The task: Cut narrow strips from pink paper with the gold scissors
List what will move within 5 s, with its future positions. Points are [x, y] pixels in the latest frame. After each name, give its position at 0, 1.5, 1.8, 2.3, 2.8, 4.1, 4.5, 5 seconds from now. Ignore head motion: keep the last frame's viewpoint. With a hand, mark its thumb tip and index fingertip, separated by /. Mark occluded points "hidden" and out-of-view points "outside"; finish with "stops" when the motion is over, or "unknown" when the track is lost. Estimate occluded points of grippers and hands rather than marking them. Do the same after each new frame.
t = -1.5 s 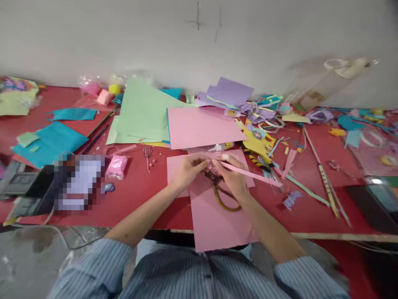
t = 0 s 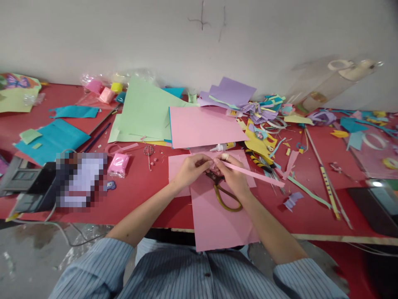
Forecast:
narrow pink paper strip: [248, 172] [223, 180] [223, 183] [223, 183] [222, 185] [216, 176] stops
left hand: [214, 162]/[213, 166] [210, 163]/[209, 166] [211, 163]/[211, 165] [210, 162]/[211, 164] [208, 164]/[210, 164] [207, 167]/[208, 169] [206, 168]/[207, 171] [209, 169]/[210, 170]
right hand: [215, 160]/[215, 162] [215, 163]/[214, 163] [213, 164]/[215, 165] [214, 163]/[215, 164] [213, 165]/[215, 166] [212, 165]/[213, 168] stops

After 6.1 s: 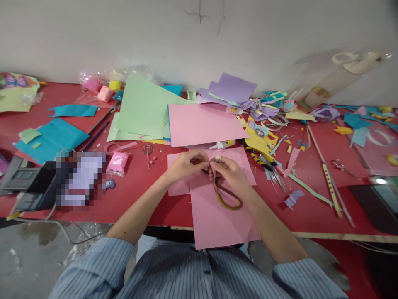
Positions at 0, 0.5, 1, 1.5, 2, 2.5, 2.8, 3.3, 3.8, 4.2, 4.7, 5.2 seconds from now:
narrow pink paper strip: [213, 172] [214, 172] [214, 172] [215, 173] [216, 174] [219, 177] [219, 177] [220, 177] [223, 180] [224, 180] [221, 181] [219, 182]
left hand: [209, 164]/[208, 163] [208, 163]/[209, 163] [208, 164]/[208, 162] [209, 165]/[208, 168] [210, 164]/[206, 168] [211, 165]/[206, 170] [210, 164]/[204, 171] [209, 164]/[205, 170] [208, 165]/[206, 171] [208, 166]/[207, 170] [208, 164]/[206, 168] [209, 170]/[206, 173]
right hand: [210, 163]/[210, 166] [211, 162]/[211, 167] [210, 163]/[210, 167] [210, 163]/[211, 167] [211, 164]/[211, 166] [212, 164]/[212, 167] [212, 163]/[213, 167] [211, 164]/[213, 167] [212, 163]/[213, 166] [211, 164]/[213, 167] [215, 164]/[212, 167] [210, 172]/[212, 167]

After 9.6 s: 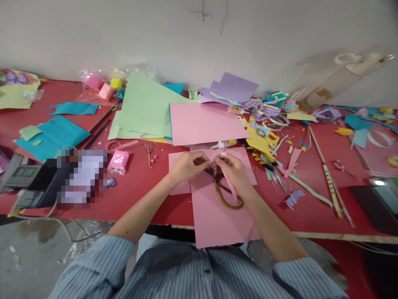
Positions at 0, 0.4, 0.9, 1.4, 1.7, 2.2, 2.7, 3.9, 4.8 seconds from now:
narrow pink paper strip: [227, 177] [227, 177] [227, 181] [227, 184] [227, 186] [226, 182] [226, 180] [226, 180] [225, 175]

